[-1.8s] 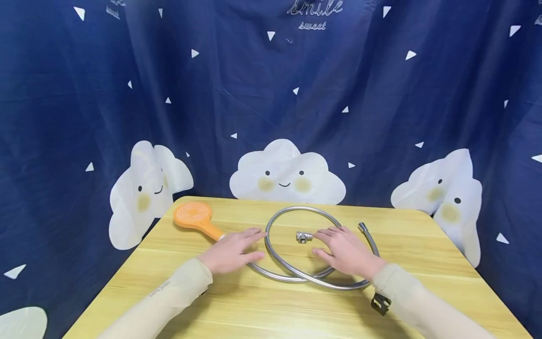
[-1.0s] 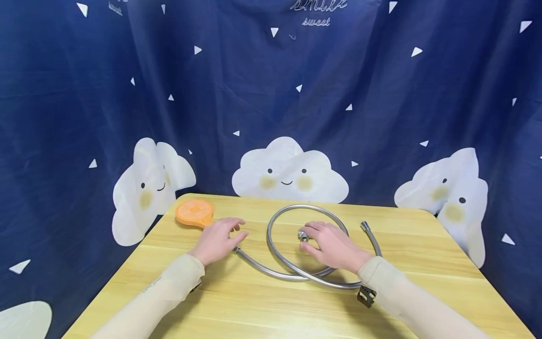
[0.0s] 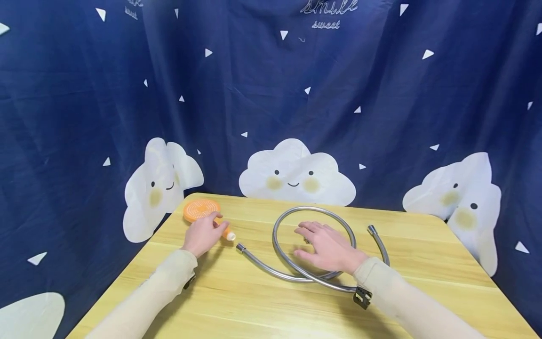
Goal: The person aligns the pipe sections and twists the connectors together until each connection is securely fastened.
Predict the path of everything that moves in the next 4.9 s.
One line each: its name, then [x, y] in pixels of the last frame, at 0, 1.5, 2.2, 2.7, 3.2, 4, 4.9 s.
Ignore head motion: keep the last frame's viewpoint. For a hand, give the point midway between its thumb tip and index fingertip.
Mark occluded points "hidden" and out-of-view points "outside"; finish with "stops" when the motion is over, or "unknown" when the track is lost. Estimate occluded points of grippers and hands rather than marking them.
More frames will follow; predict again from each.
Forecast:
left hand: [223, 220] [209, 220] stops
right hand: [294, 242] [283, 248] [278, 248] [268, 251] [257, 255] [254, 262] [252, 262]

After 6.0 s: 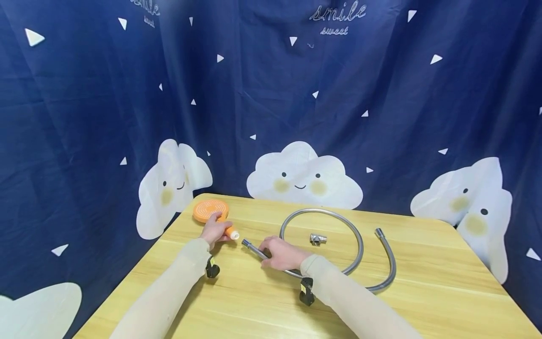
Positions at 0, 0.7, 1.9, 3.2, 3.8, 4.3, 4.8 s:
orange shower head: [213, 213] [214, 213] [215, 210] [212, 203] stops
right hand: [257, 262] [257, 260] [256, 253] [253, 246] [250, 238] stops

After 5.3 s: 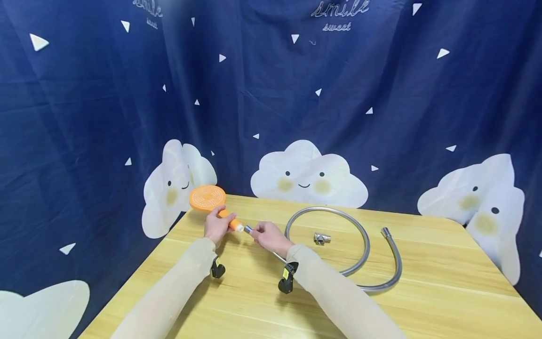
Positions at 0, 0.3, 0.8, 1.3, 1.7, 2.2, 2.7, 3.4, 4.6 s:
orange shower head: [212, 202] [211, 202] [213, 200] [214, 200] [212, 198] [209, 199] [208, 194] [208, 192] [209, 189]

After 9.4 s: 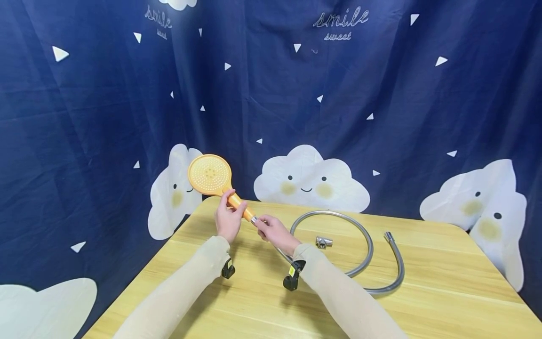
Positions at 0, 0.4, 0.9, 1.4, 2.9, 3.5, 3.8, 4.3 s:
right hand: [253, 225] [253, 226] [253, 227] [252, 226] [252, 230] [253, 232] [257, 230] [266, 227]

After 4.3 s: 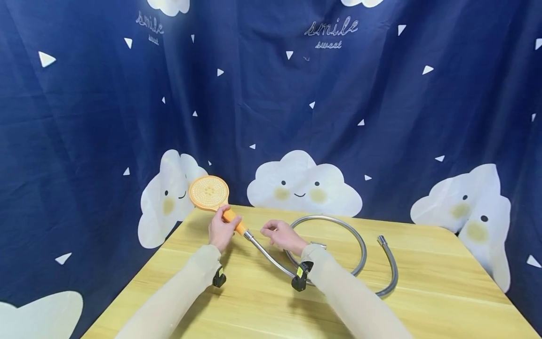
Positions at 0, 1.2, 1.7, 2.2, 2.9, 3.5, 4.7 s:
orange shower head: [214, 199] [215, 208] [215, 209] [215, 212] [215, 215] stops
left hand: [234, 212] [232, 219] [232, 220] [231, 222] [230, 224] [230, 226] [229, 229]
right hand: [259, 232] [286, 228] [292, 226] [300, 225] [314, 225] [323, 227] [332, 228]

